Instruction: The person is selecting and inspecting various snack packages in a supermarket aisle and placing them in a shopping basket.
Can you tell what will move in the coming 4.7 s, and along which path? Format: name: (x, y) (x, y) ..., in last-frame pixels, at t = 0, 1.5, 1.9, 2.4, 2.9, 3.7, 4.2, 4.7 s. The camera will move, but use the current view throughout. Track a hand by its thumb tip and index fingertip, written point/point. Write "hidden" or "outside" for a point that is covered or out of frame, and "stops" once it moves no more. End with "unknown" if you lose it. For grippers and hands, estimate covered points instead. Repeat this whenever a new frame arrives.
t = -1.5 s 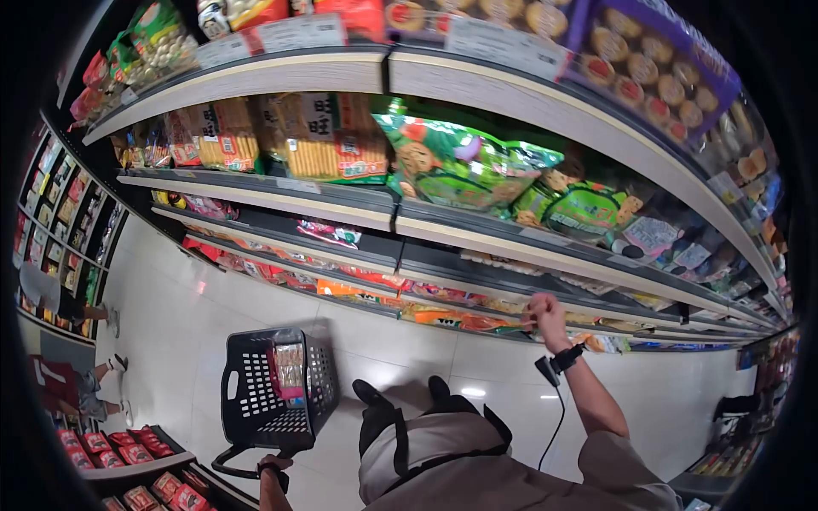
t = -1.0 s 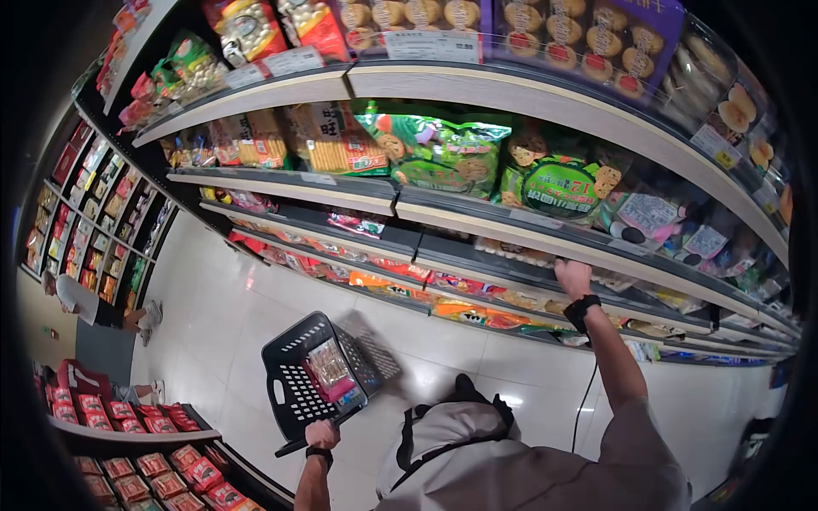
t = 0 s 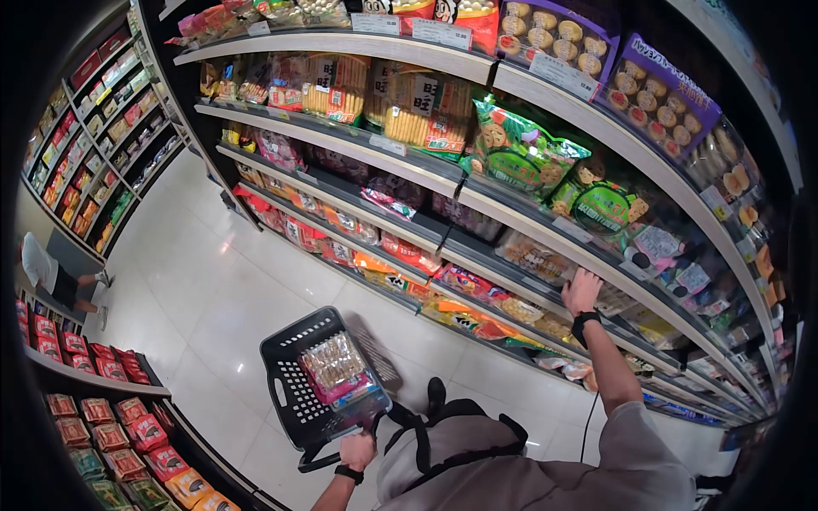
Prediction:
black shopping basket: (323, 379) (638, 349) stops
clear pack of puffed rice bars with red logo: (538, 259) (525, 294) (522, 310) (530, 336) (551, 331) (573, 332) stops
left hand: (371, 442)/(366, 442) (503, 294)/(483, 297) (517, 299)/(508, 286) (561, 331)/(526, 293) (565, 394)/(548, 357) (585, 399)/(573, 352) (589, 367)/(574, 346) (595, 368)/(575, 346)
right hand: (568, 285)/(582, 268) (565, 339)/(572, 321) (574, 347)/(591, 319) (599, 370)/(585, 339) (609, 389)/(607, 353) (632, 381)/(623, 356) (644, 377)/(632, 352) (641, 380)/(627, 356)

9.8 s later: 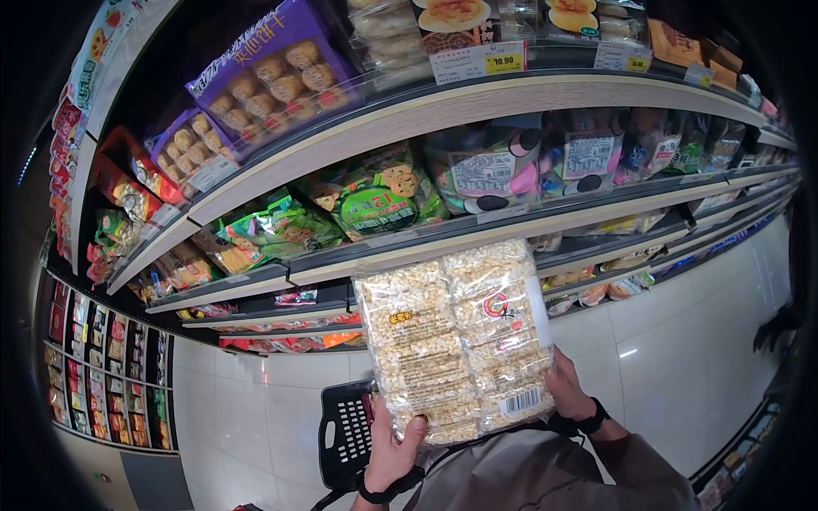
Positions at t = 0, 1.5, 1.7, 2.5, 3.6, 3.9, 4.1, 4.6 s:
clear pack of puffed rice bars with red logo: (454, 341) (459, 345) (458, 346) (454, 347) (454, 337) (450, 333) (451, 329) (454, 321)
left hand: (420, 416)/(407, 391) (428, 422)/(414, 397) (430, 423)/(411, 397) (427, 424)/(405, 395) (423, 410)/(408, 386) (421, 405)/(404, 381) (420, 399)/(405, 377) (423, 391)/(409, 369)
right hand: (546, 373)/(529, 340) (550, 375)/(532, 344) (549, 375)/(532, 345) (544, 376)/(527, 346) (544, 368)/(528, 338) (541, 363)/(524, 333) (541, 359)/(525, 331) (545, 353)/(526, 325)

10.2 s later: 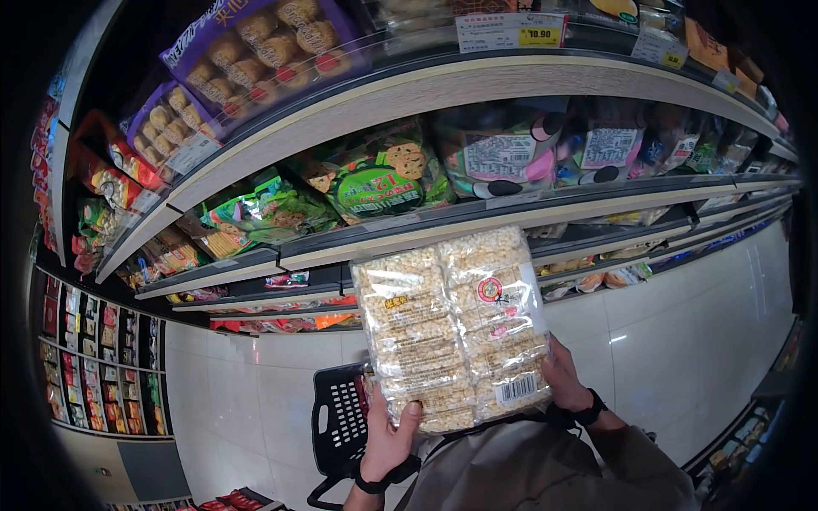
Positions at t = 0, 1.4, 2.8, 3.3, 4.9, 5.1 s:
black shopping basket: (343, 418) (343, 418) (343, 418) (343, 418) (420, 435) (429, 430)
clear pack of puffed rice bars with red logo: (449, 330) (446, 336) (401, 411) (318, 438) (564, 370) (564, 370)
right hand: (543, 360)/(526, 329) (540, 373)/(527, 340) (464, 404)/(456, 379) (449, 388)/(451, 380) (624, 400)/(626, 397) (645, 401)/(646, 398)

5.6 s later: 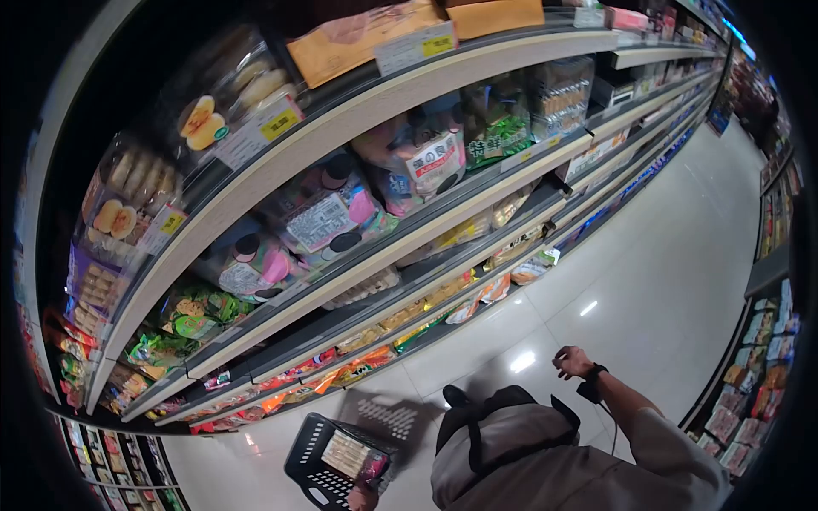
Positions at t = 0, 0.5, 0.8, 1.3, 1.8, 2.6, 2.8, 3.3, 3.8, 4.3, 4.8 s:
black shopping basket: (339, 465) (353, 455) (412, 428) (448, 427) (433, 442) (441, 415) stops
rice cracker pack with yellow label: (454, 236) (454, 236) (454, 236) (469, 234) (459, 236) (531, 268) (548, 266) (541, 270) (533, 272) (493, 287) (504, 286)
clear pack of pale snack bars: (362, 290) (362, 290) (362, 290) (362, 290) (362, 290) (328, 317) (350, 305) (357, 299) (365, 289) (378, 275) (378, 275)
left hand: (376, 483)/(370, 481) (384, 472)/(378, 477) (438, 453)/(430, 457) (505, 491)/(498, 494) (494, 482)/(481, 494) (336, 322)/(341, 315) (328, 310)/(325, 313) (346, 281)/(345, 279) (384, 287)/(376, 289) (461, 334)/(438, 318) (522, 382)/(529, 348)
right hand: (556, 361)/(558, 358) (519, 230)/(516, 221) (503, 199)/(501, 192) (482, 215)/(481, 211) (492, 225)/(488, 208) (593, 259)/(590, 245) (606, 260)/(606, 248) (603, 258)/(598, 244) (601, 263)/(597, 245) (577, 305)/(569, 278) (583, 210)/(519, 253)

